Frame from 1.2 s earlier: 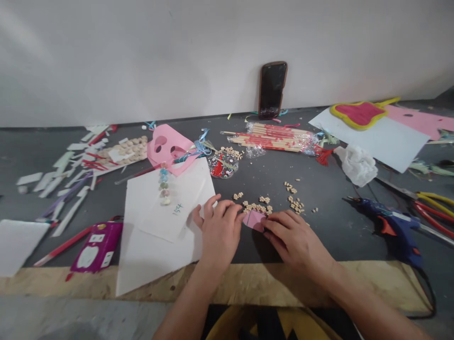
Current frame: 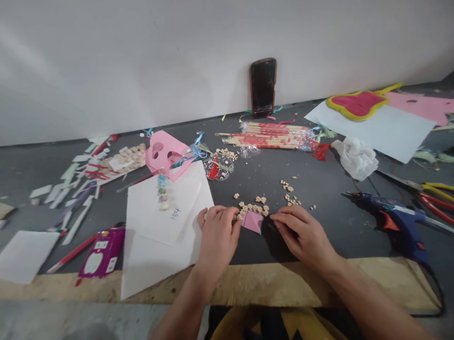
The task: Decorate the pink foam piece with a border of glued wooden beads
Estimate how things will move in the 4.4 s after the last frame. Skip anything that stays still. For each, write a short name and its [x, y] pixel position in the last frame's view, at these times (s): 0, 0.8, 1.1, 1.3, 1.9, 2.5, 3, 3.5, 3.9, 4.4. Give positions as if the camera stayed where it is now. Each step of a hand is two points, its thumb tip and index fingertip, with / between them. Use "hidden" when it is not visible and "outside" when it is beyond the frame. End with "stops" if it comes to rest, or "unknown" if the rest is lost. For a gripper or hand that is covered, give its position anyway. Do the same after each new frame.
wooden flower bead: [236, 195] [236, 195] [236, 195] [236, 195] [236, 195] [236, 195] [235, 193] [234, 190] [233, 188] [236, 179]
wooden flower bead: hidden hidden hidden hidden hidden hidden hidden hidden [238, 183] [236, 173]
left hand: [237, 219]/[241, 215] [238, 218]/[240, 216] [239, 218]/[236, 214] [236, 217]/[236, 216] [236, 216]/[237, 213] [238, 215]/[236, 211] [226, 220]/[231, 214] [231, 214]/[233, 200] [235, 210]/[236, 203] [247, 213]/[247, 204]
right hand: [280, 221]/[270, 219] [277, 223]/[268, 219] [274, 223]/[263, 218] [256, 216]/[248, 214] [247, 204]/[241, 205] [239, 193]/[235, 191] [246, 224]/[244, 222] [239, 197]/[237, 197] [238, 182]/[235, 182] [268, 202]/[260, 197]

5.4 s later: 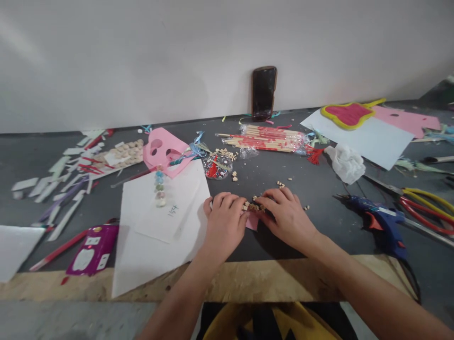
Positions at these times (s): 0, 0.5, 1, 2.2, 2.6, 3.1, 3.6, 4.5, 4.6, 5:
left hand: [245, 211]/[246, 203] [236, 213]/[238, 207] [241, 216]/[239, 209] [233, 214]/[234, 212] [235, 216]/[234, 211] [233, 215]/[234, 213] [240, 212]/[240, 205] stops
right hand: [260, 210]/[256, 203] [250, 206]/[242, 205] [249, 206]/[242, 203] [247, 206]/[240, 205] [247, 208]/[242, 205] [242, 209]/[238, 209] [255, 202]/[251, 198] [252, 202]/[247, 201] stops

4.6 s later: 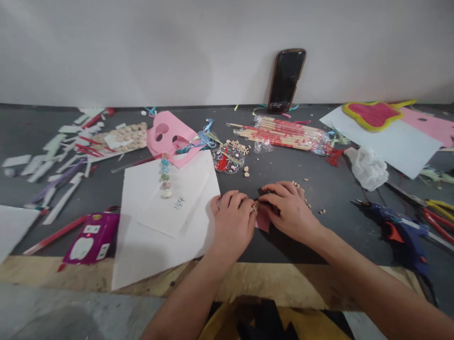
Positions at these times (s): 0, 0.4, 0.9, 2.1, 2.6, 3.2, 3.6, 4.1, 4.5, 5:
right hand: [265, 204]/[259, 201] [264, 206]/[258, 201] [265, 206]/[258, 201] [268, 208]/[265, 201] [276, 211]/[271, 203] [280, 211]/[275, 204] [268, 206]/[268, 205] [276, 208]/[274, 204] [278, 206]/[278, 207] [277, 207]/[278, 208]

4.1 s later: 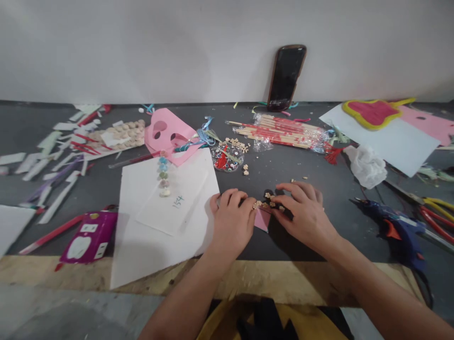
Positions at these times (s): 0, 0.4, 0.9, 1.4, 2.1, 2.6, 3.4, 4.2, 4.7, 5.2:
left hand: [253, 207]/[256, 203] [255, 208]/[256, 199] [255, 210]/[256, 201] [255, 210]/[258, 201] [257, 212]/[266, 206] [257, 212]/[265, 206] [258, 212]/[266, 207] [257, 214]/[265, 213] [268, 244]/[269, 228] [267, 245]/[269, 225]
right hand: [276, 206]/[273, 202] [277, 205]/[278, 205] [276, 205]/[277, 207] [271, 205]/[272, 204] [276, 209]/[276, 209] [277, 203]/[277, 199] [278, 212]/[277, 212] [285, 208]/[282, 203] [287, 212]/[286, 209] [279, 219]/[274, 215]

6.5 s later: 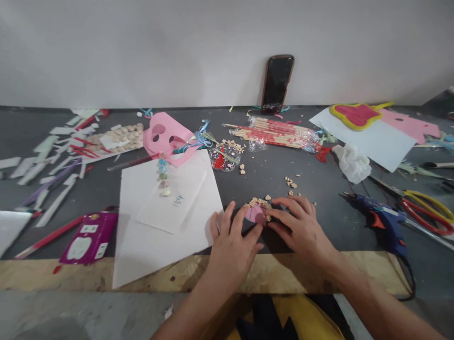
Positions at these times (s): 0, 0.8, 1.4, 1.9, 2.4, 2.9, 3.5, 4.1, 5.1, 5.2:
small pink foam piece: [255, 213] [256, 215] [257, 215] [260, 215] [260, 216] [260, 215] [264, 220] stops
left hand: [261, 241]/[263, 222] [241, 237]/[246, 227] [246, 227]/[255, 220] [256, 217]/[266, 209] [253, 218]/[265, 207] [250, 220]/[266, 207] [263, 209]/[271, 204] [265, 201]/[268, 202] [264, 200]/[264, 200] [262, 201]/[265, 200]
right hand: [274, 220]/[266, 213] [269, 209]/[261, 208] [279, 201]/[274, 197] [289, 204]/[281, 199] [272, 204]/[266, 204] [273, 204]/[266, 204] [284, 199]/[281, 200] [297, 199]/[292, 198] [274, 203]/[271, 203] [272, 203]/[270, 203]

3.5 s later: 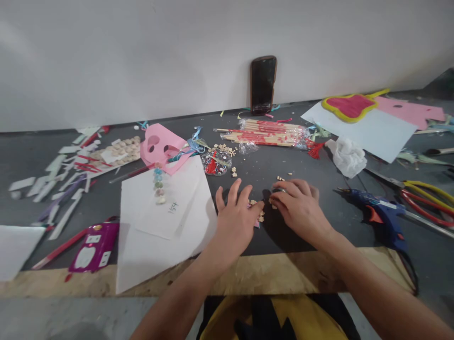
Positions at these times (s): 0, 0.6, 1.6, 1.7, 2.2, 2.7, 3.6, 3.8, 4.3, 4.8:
small pink foam piece: [255, 221] [255, 219] [255, 219] [255, 219] [255, 219] [252, 217] [246, 214] [246, 215] stops
left hand: [253, 210]/[262, 204] [257, 202]/[260, 203] [254, 201]/[256, 201] [253, 201]/[257, 200] [252, 206]/[257, 206] [259, 218]/[266, 213] [218, 230]/[228, 223] [218, 233]/[227, 228] [234, 234]/[241, 226] [236, 233]/[241, 223]
right hand: [275, 198]/[272, 199] [287, 198]/[283, 197] [265, 203]/[263, 203] [264, 204]/[262, 203] [273, 201]/[268, 200] [281, 201]/[279, 200] [250, 220]/[243, 221] [241, 217]/[239, 221] [250, 214]/[249, 216] [291, 183]/[290, 182]

